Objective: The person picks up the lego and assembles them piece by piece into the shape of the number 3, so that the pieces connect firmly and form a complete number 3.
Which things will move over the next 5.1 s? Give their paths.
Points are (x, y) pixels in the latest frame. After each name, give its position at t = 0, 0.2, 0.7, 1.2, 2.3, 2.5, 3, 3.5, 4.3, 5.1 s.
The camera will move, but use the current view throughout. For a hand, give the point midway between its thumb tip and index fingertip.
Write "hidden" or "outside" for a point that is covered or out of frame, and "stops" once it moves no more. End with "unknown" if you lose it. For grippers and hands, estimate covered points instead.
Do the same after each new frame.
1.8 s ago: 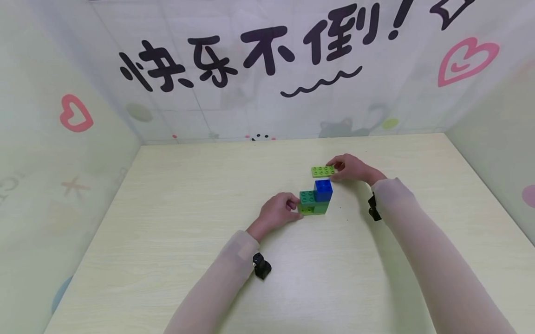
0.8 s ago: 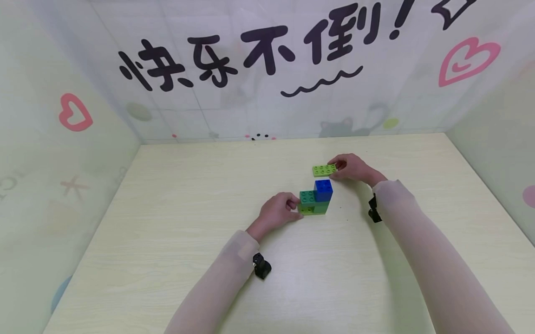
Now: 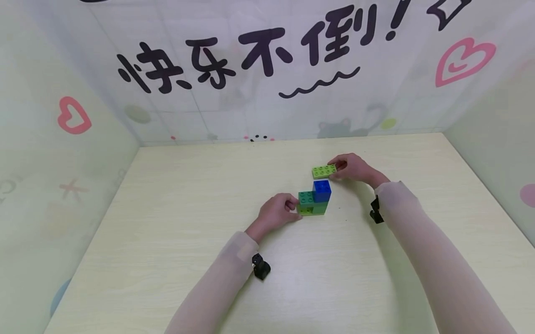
lime green flat lego plate: (324, 172) (324, 172) (325, 169) (325, 168) (324, 168) (323, 170) (319, 174) (316, 178) (315, 183) (316, 185)
right hand: (322, 171) (323, 171) (324, 170) (323, 169) (322, 170) (321, 171) (318, 176) (316, 179) (315, 185) (315, 187)

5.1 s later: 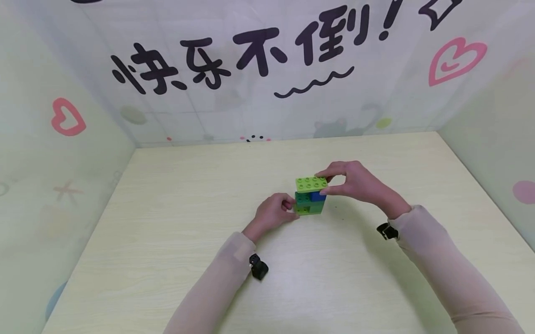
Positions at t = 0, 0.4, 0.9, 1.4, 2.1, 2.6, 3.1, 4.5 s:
right hand: (310, 186) (310, 186) (310, 186) (310, 186) (316, 183) (321, 188) (321, 194) (317, 194)

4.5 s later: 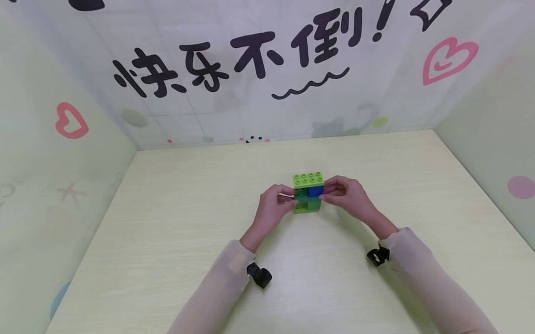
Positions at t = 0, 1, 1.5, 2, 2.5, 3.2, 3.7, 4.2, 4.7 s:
lime green flat lego plate: (308, 179) (306, 171) (306, 165) (304, 161) (302, 163) (301, 165) (301, 167) (301, 170) hidden
green and blue lego stack: (308, 199) (308, 193) (307, 189) (307, 185) (306, 184) (306, 184) (306, 185) (306, 186) hidden
left hand: (290, 198) (290, 192) (288, 186) stops
right hand: (314, 193) (312, 187) (311, 183) stops

